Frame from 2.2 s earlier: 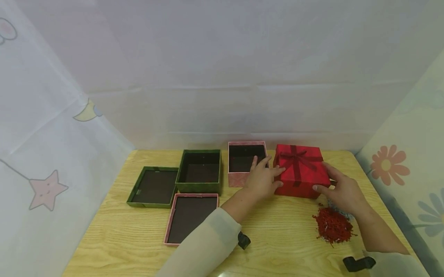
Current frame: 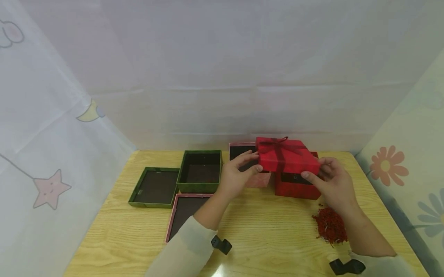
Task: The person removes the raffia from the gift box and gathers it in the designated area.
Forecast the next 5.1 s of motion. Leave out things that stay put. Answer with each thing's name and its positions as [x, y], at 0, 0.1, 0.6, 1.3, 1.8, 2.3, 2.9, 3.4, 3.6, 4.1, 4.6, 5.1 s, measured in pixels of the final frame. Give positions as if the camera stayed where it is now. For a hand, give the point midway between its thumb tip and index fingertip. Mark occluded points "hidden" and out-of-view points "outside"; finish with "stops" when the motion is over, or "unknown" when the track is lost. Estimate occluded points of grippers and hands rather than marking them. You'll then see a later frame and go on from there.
red gift box lid with ribbon bow: [286, 155] [285, 155] [282, 154] [277, 158] [272, 163] [266, 168] [259, 176] [255, 186] [255, 191] [252, 201] [251, 206] [252, 210]
left hand: [255, 161] [253, 160] [247, 159] [243, 160] [239, 164] [234, 170] [230, 183] [227, 193] [226, 197] [224, 207] [224, 213] [226, 217]
right hand: [304, 169] [302, 169] [300, 164] [296, 169] [290, 171] [282, 177] [273, 189] [268, 197] [267, 202] [264, 210] [263, 215] [264, 219]

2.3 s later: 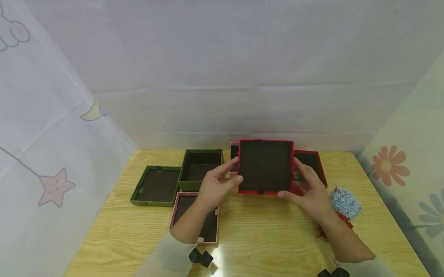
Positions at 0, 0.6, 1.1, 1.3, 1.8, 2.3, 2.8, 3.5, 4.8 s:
red gift box lid with ribbon bow: [266, 167] [259, 175] [255, 184] [255, 189] [252, 199] [251, 205] [252, 209] [251, 212] [251, 212]
left hand: [235, 169] [230, 181] [227, 191] [227, 196] [224, 206] [225, 211] [226, 216] [227, 219] [229, 212]
right hand: [282, 175] [273, 188] [268, 196] [267, 200] [264, 209] [263, 213] stops

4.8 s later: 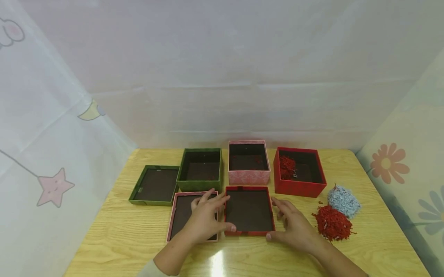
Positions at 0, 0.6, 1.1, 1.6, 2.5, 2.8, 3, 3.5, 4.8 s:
left hand: [227, 211] [232, 204] [240, 197] [246, 189] [263, 175] [271, 172] [275, 171] [279, 169] [279, 172]
right hand: [262, 216] [266, 205] [275, 193] [283, 179] [285, 162] [283, 160] [283, 161] [280, 164] [276, 167]

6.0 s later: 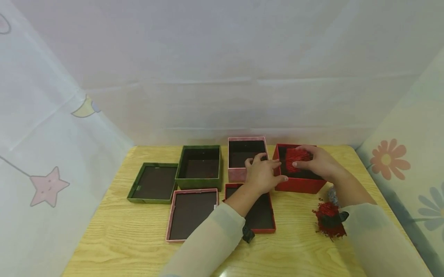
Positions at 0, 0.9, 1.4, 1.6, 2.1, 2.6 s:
clump of red raffia: [298, 159] [307, 175] [309, 192] [308, 197] [306, 203] [303, 203]
right hand: [287, 156] [300, 173] [301, 187] [299, 193] [295, 200] [292, 201]

